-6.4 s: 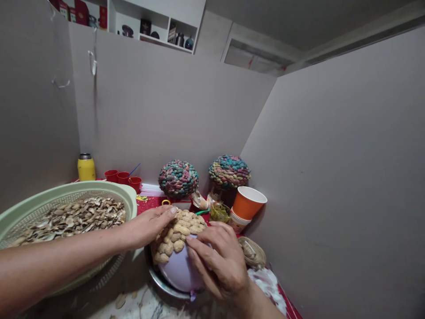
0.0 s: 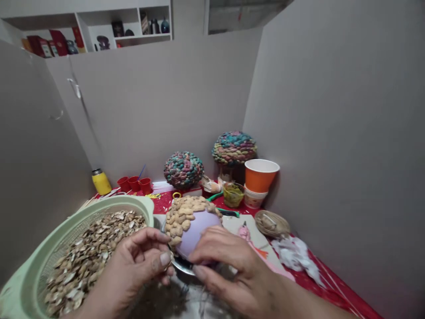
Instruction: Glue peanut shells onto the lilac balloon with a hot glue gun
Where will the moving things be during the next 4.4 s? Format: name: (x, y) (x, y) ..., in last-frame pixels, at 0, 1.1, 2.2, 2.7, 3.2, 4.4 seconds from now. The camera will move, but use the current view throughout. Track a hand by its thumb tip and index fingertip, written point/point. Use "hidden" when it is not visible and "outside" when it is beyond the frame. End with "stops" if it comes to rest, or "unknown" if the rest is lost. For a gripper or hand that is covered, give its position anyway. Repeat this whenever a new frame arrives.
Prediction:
pink hot glue gun: (252, 244) (252, 244) (242, 243) (303, 224) (258, 214) (253, 227)
peanut shell: (169, 258) (195, 269) (208, 303) (194, 276) (200, 285) (209, 305)
left hand: (174, 255)/(168, 246) (195, 268)/(191, 250) outside/(212, 304) (202, 284)/(199, 274) (207, 296)/(210, 284) outside/(212, 302)
right hand: (198, 266)/(192, 269) (199, 261)/(200, 269) (259, 266)/(250, 255) (291, 269)/(276, 247) (230, 218)/(226, 225) (235, 239)/(235, 252)

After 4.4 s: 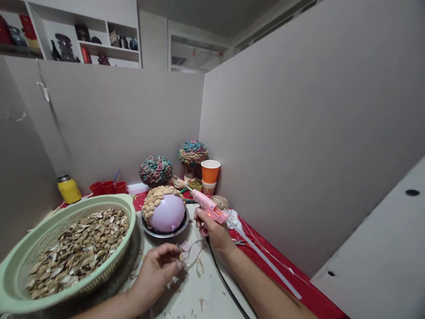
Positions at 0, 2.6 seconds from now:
pink hot glue gun: (209, 206) (215, 239)
peanut shell: (182, 256) (170, 218)
left hand: (187, 265)/(184, 255) (170, 220)/(164, 215)
right hand: (195, 208)/(196, 220) (205, 247)/(204, 247)

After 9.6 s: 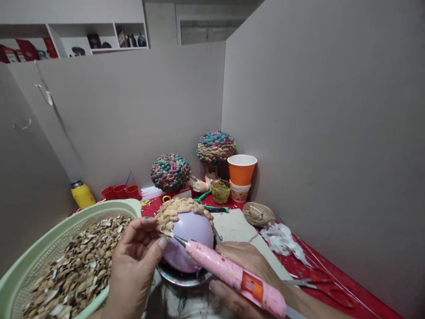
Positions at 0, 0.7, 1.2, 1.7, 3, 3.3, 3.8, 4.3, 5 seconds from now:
pink hot glue gun: hidden (231, 276) (230, 278) (230, 277) (229, 277) (229, 277) (228, 275) (230, 271) (251, 258)
peanut shell: (167, 232) (175, 239) (175, 237) (171, 235) (168, 233) (167, 232) (166, 233) (166, 232) (161, 235)
left hand: (164, 236)/(152, 225) (173, 243)/(161, 230) (172, 241)/(162, 229) (170, 240)/(160, 229) (168, 239)/(155, 227) (167, 239)/(154, 227) (166, 238)/(152, 227) (164, 238)/(152, 227) (157, 242)/(142, 231)

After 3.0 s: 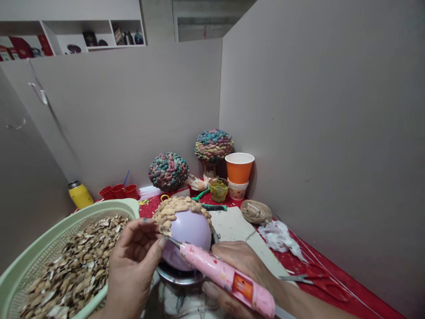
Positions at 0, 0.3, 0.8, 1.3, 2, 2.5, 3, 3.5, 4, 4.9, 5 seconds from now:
lilac balloon partly covered with peanut shells: (184, 230) (184, 230) (184, 230) (184, 230) (184, 230) (184, 230) (180, 235) (183, 242) stops
pink hot glue gun: (226, 276) (226, 275) (224, 273) (226, 269) (248, 255) (247, 267) stops
peanut shell: (165, 232) (164, 232) (163, 232) (163, 231) (157, 235) (142, 236) (134, 237) (166, 230) hidden hidden hidden
left hand: (165, 238)/(152, 227) (164, 238)/(151, 227) (163, 237)/(149, 226) (161, 238)/(149, 227) (154, 242)/(138, 231) (137, 245)/(120, 233) (134, 241)/(117, 228) (161, 236)/(165, 235) (170, 236)/(185, 240) (182, 238)/(195, 241) (177, 233)/(195, 232)
right hand: (204, 278)/(222, 289) (203, 281)/(214, 284) (203, 276)/(211, 281) (207, 270)/(212, 275) (258, 264)/(257, 259) (240, 249)/(233, 231) (185, 198)/(177, 192) (185, 207)/(179, 204) stops

